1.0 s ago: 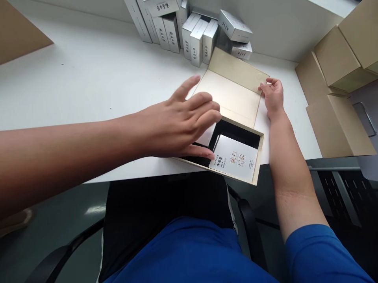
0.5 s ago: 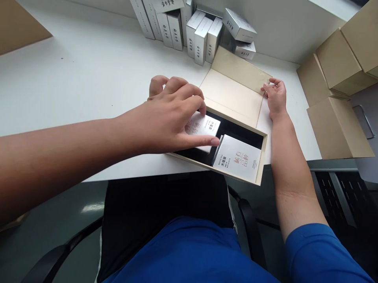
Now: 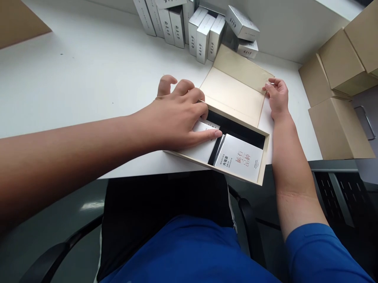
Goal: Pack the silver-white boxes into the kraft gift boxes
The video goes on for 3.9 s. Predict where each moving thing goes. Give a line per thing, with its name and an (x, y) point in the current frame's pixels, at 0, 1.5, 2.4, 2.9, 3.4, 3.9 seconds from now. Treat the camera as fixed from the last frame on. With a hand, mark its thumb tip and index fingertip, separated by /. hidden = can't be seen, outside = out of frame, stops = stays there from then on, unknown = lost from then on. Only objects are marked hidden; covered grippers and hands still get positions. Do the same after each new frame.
kraft gift box: (224, 132) (223, 129) (216, 123) (218, 130) (203, 160) (222, 148)
silver-white box: (204, 128) (202, 139) (185, 136) (185, 136) hidden hidden
left hand: (220, 132)/(202, 127) (218, 140)/(215, 133) unknown
right hand: (267, 79)/(268, 84) (265, 80)/(265, 82) (326, 66)/(261, 75) (293, 73)/(244, 95) (275, 78)/(241, 92) (273, 78)/(242, 93)

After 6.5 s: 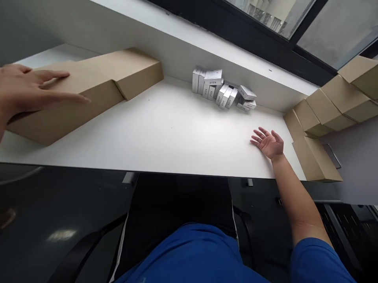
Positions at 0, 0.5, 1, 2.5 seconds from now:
kraft gift box: (315, 159) (301, 157) (291, 155) (212, 138)

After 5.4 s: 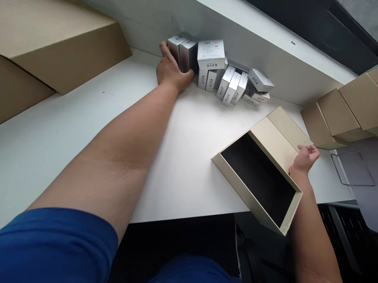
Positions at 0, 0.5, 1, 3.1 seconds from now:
pair of silver-white boxes: (182, 53) (180, 74) (177, 120) (168, 104)
left hand: (194, 74)/(168, 44) (176, 69)/(165, 66) (183, 125)/(160, 95) (169, 116)/(146, 98)

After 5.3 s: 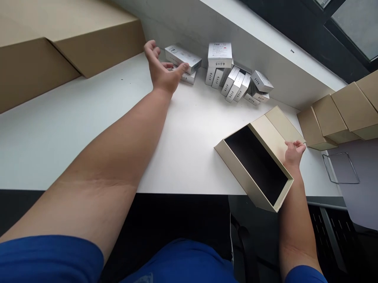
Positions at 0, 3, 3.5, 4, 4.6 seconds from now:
kraft gift box: (259, 161) (256, 155) (253, 159) (256, 161) (252, 155)
pair of silver-white boxes: (184, 63) (188, 121) (268, 119) (274, 152) (251, 155)
left hand: (187, 66)/(156, 44) (183, 138)/(191, 111) (241, 145)/(258, 104) (250, 159)/(272, 141) (245, 171)/(255, 148)

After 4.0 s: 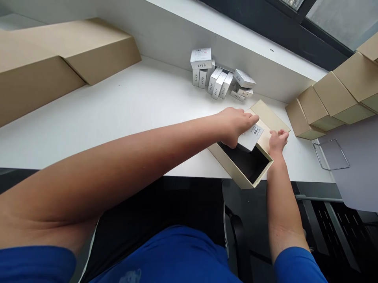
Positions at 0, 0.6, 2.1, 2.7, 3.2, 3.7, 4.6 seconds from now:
kraft gift box: (247, 153) (243, 148) (239, 152) (243, 155) (243, 154) (241, 147) (240, 143)
pair of silver-white boxes: (249, 135) (232, 143) (214, 132) stops
pair of silver-white boxes: (200, 78) (200, 78) (200, 78) (198, 75) (191, 68) (185, 77) (194, 106)
silver-white box: (201, 58) (201, 58) (201, 58) (197, 59) (180, 54) (172, 75) (172, 75)
left hand: (228, 144)/(250, 127) (226, 156)/(239, 137) (207, 90)/(188, 72) (208, 79)/(194, 72) (192, 68)/(178, 64) (187, 77)/(176, 70) (198, 123)/(184, 97)
right hand: (271, 133)/(279, 132) (271, 133)/(284, 131) (273, 133)/(284, 133) (272, 133)/(283, 133) (273, 131)/(283, 132) (279, 126)/(282, 132) (271, 131)/(282, 132)

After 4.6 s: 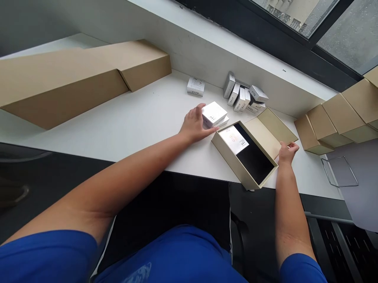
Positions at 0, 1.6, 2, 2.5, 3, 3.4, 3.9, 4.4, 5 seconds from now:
kraft gift box: (249, 151) (248, 151) (245, 149) (242, 149) (244, 150) (241, 148) (240, 149) (235, 149) (236, 151)
pair of silver-white boxes: (214, 115) (214, 116) (208, 117) (208, 118) (265, 158) (260, 168) (254, 172) (250, 176) (246, 171)
left hand: (216, 130)/(207, 107) (214, 130)/(205, 109) (211, 132)/(205, 101) (213, 127)/(208, 107) (251, 167)/(264, 152) (243, 168)/(260, 162) (254, 183)/(254, 169) (260, 176)/(255, 168) (234, 159)/(242, 158)
right hand: (281, 143)/(291, 144) (286, 140)/(290, 142) (287, 140)/(289, 138) (283, 139)/(283, 139) (283, 139)/(283, 138) (282, 139)/(282, 136) stops

